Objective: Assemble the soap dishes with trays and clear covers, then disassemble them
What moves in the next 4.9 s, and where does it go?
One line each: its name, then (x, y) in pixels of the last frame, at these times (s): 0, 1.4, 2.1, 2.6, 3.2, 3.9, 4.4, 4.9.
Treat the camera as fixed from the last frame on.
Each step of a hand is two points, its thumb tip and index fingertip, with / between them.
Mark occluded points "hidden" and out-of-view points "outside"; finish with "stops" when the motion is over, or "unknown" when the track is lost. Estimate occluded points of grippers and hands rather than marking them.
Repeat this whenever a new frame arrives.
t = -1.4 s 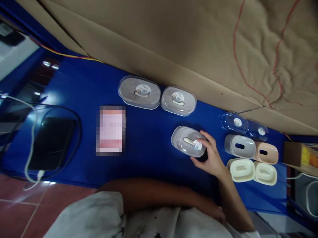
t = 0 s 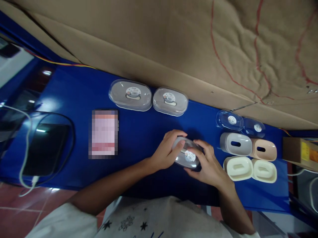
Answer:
grey soap dish with clear cover: (187, 153) (185, 150) (200, 126) (200, 113) stops
cream soap tray: (238, 168) (238, 168) (238, 168) (238, 168) (193, 159) (187, 157) hidden hidden
grey slotted soap dish: (236, 143) (236, 143) (236, 143) (236, 143) (236, 143) (210, 143) (183, 154) (182, 155)
left hand: (183, 142)/(187, 137) (181, 138)/(186, 137) (180, 139)/(184, 135) (180, 138)/(184, 139) (184, 151)/(190, 144) (180, 143)/(185, 140) (170, 138)/(182, 135) (180, 142)/(185, 144)
right hand: (188, 165)/(186, 149) (180, 161)/(182, 142) (198, 137)/(204, 120) (228, 145)/(229, 134) (200, 169)/(188, 162) (210, 152)/(216, 133) (179, 168)/(182, 148) (181, 165)/(180, 150)

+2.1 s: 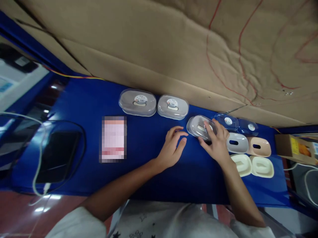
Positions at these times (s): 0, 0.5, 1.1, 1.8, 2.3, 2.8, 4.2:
grey soap dish with clear cover: (201, 128) (200, 116) stops
cream soap tray: (241, 165) (241, 165) (198, 155) (193, 154) hidden hidden hidden
grey slotted soap dish: (236, 143) (236, 143) (236, 143) (210, 143) (188, 153) (186, 154) (193, 161)
clear cover with sticker: (226, 122) (226, 122) (226, 122) (226, 122) (226, 122) (226, 122) (223, 128)
left hand: (184, 139)/(187, 135) (184, 138)/(188, 139) (188, 150)/(193, 143) (184, 143)/(189, 140) (176, 138)/(186, 136) (184, 142)/(189, 143) (187, 152)/(192, 155)
right hand: (199, 137)/(204, 121) (227, 143)/(227, 133) (204, 166)/(193, 159) (212, 151)/(215, 133) (184, 167)/(186, 148) (185, 165)/(184, 150) (212, 136)/(217, 127)

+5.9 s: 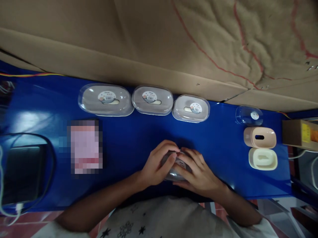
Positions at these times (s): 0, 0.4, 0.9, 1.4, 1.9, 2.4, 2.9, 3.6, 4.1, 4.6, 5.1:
grey slotted soap dish: (176, 168) (177, 161) (177, 161) (177, 158) (177, 157) (176, 155) (177, 154) (177, 153) (173, 152) stops
clear cover with sticker: (176, 165) (176, 160) (176, 161) (176, 158) (175, 157) (174, 155) (175, 154) (176, 154) (172, 153) stops
left hand: (175, 155)/(180, 153) (174, 153)/(181, 146) (174, 152)/(180, 146) (169, 147)/(178, 143) (168, 146)/(178, 142) (168, 144)/(177, 140) (167, 143)/(177, 141) (167, 143)/(177, 141) (160, 131)/(170, 134) (153, 133)/(173, 137) (158, 134)/(174, 139)
right hand: (174, 181)/(170, 165) (177, 170)/(172, 157) (176, 169)/(171, 158) (173, 167)/(168, 156) (172, 166)/(165, 159) (170, 166)/(165, 156) (170, 164)/(164, 157) (171, 162)/(163, 157) (169, 165)/(164, 157) stops

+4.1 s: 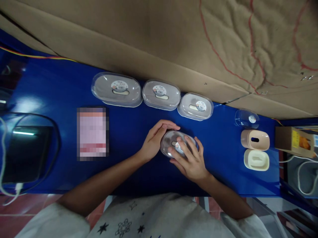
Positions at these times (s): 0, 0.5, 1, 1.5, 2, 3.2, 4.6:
grey slotted soap dish: (176, 145) (176, 146) (177, 147) (180, 146) (221, 120) (222, 115) (222, 115)
clear cover with sticker: (177, 144) (176, 145) (177, 145) (179, 143) (222, 118) (223, 113) (223, 113)
cream soap tray: (256, 160) (256, 160) (256, 160) (256, 160) (256, 160) (191, 131) (188, 130)
peach slotted soap dish: (255, 139) (255, 139) (255, 139) (255, 139) (255, 139) (256, 140) (198, 150)
left hand: (167, 123)/(176, 127) (163, 124)/(178, 131) (167, 125)/(179, 132) (177, 134)/(181, 133) (179, 137)/(182, 137) (187, 159)/(187, 151) (178, 149)/(181, 135)
right hand: (171, 158)/(168, 149) (171, 159)/(168, 150) (170, 158)/(167, 150) (178, 157)/(176, 146) (219, 130)/(220, 118) (242, 145)/(254, 137) (196, 160)/(205, 137)

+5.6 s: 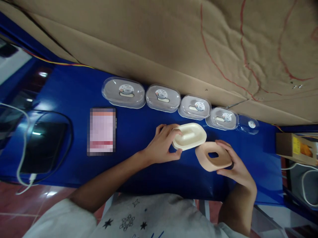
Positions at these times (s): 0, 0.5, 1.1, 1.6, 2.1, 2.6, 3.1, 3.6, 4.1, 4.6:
cream soap tray: (189, 136) (187, 133) (192, 141) (190, 149) (188, 147) (189, 146) (189, 147) (205, 139) (196, 145) (189, 147)
peach slotted soap dish: (214, 156) (211, 161) (191, 154) hidden hidden hidden hidden (184, 139) (191, 138) (191, 143)
left hand: (178, 150)/(182, 136) (178, 146)/(178, 133) (180, 157)/(185, 141) (179, 161)/(192, 141) (181, 162)/(191, 134) (178, 159)/(190, 130) (179, 156)/(189, 132) (180, 153)/(187, 127) (182, 153)/(187, 128) (180, 156)/(190, 136)
right hand: (216, 169)/(218, 144) (213, 177)/(213, 149) (202, 154)/(214, 133) (188, 160)/(195, 139) (187, 161)/(192, 141) (186, 159)/(193, 140) (187, 159)/(193, 141) (202, 152)/(213, 136) (198, 157)/(217, 132) (190, 157)/(202, 133)

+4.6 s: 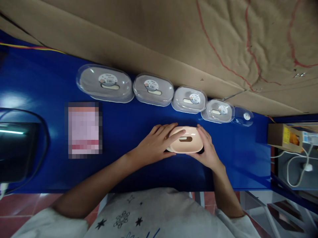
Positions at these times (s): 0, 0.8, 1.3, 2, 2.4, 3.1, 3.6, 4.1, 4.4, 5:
clear cover with sticker: (243, 117) (243, 117) (243, 117) (243, 117) (243, 117) (218, 151) (208, 157) (196, 147) (187, 144) (187, 150)
left hand: (175, 152)/(185, 131) (177, 153)/(184, 126) (170, 151)/(183, 128) (173, 150)/(179, 128) (174, 151)/(180, 128) (172, 151)/(184, 130) (174, 148)/(184, 129) (178, 147)/(185, 123) (179, 148)/(183, 123) (181, 152)/(185, 131)
right hand: (185, 152)/(197, 128) (184, 152)/(194, 129) (184, 152)/(194, 131) (215, 146)/(215, 128) (231, 129)/(246, 122) (211, 147)/(218, 142) (198, 160)/(209, 135) (188, 148)/(201, 128) (175, 151)/(188, 128) (187, 147)/(188, 133)

